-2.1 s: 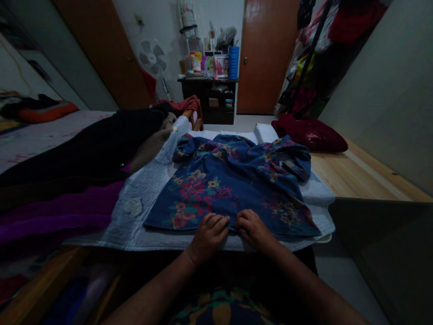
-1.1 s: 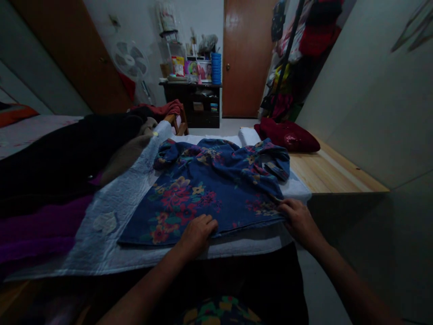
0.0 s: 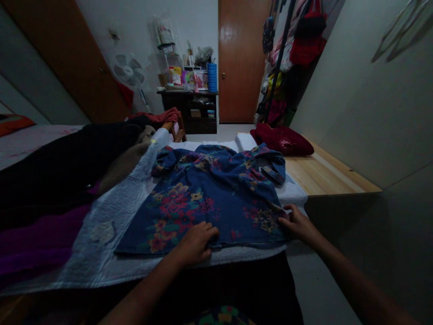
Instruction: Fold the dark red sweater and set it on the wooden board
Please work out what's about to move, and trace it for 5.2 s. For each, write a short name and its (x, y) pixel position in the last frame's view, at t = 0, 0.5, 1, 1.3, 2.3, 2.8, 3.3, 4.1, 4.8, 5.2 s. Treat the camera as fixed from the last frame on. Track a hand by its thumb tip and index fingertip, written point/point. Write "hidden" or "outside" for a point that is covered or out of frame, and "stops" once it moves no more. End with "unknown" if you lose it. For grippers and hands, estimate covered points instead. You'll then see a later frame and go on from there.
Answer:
left hand: (208, 250)/(216, 240) (214, 252)/(213, 245) (209, 235)/(212, 229) (197, 179)/(199, 176) (186, 165)/(188, 166) unknown
right hand: (279, 218)/(280, 210) (280, 206)/(279, 206) (261, 186)/(260, 180) (241, 164)/(241, 162) (234, 161)/(235, 162) (229, 155)/(232, 158) (232, 152)/(231, 151) (227, 149)/(226, 150) (228, 155)/(229, 154) (228, 149)/(225, 145)

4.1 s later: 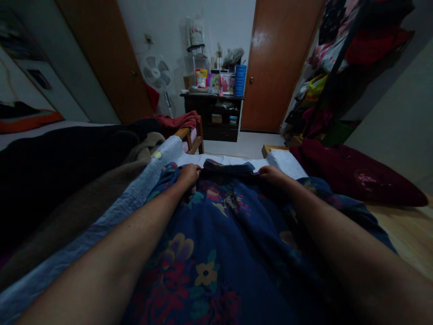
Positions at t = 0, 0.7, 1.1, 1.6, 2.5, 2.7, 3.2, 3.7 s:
blue floral long-sleeved shirt: (237, 244) (235, 243) (236, 242) (236, 241) (235, 234) stops
left hand: (200, 171)/(202, 172) (208, 182)/(205, 176) (200, 175)/(202, 175) (198, 170)/(200, 170) (199, 159)/(199, 159) (201, 163)/(202, 157) (195, 167)/(192, 166) (195, 169)/(193, 167)
right hand: (261, 177)/(258, 177) (261, 186)/(261, 182) (262, 177)/(257, 168) (257, 168)/(253, 172) (253, 158)/(251, 161) (255, 162)/(256, 165) (262, 171)/(261, 169) (265, 172)/(263, 170)

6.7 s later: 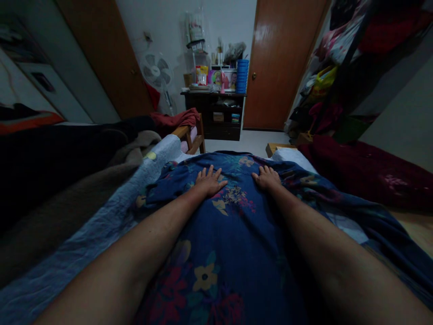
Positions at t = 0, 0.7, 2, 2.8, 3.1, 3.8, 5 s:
blue floral long-sleeved shirt: (237, 227) (237, 232) (245, 251) (257, 288) (257, 294) (256, 317) (252, 308)
left hand: (228, 181)/(221, 169) (186, 181)/(193, 177) (235, 288)/(233, 272) outside outside outside outside
right hand: (252, 172)/(259, 167) (240, 194)/(242, 183) (332, 208)/(332, 196) outside/(420, 268) outside/(400, 290) outside outside

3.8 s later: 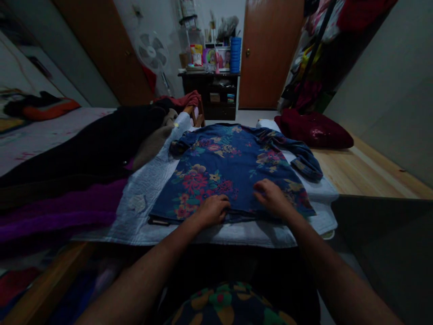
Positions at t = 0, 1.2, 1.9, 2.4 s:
left hand: (225, 211)/(230, 210) (222, 208)/(226, 207) (225, 216)/(229, 216) (235, 225)/(236, 217)
right hand: (257, 193)/(255, 188) (240, 220)/(239, 217) (244, 220)/(239, 220) (245, 219)/(240, 219)

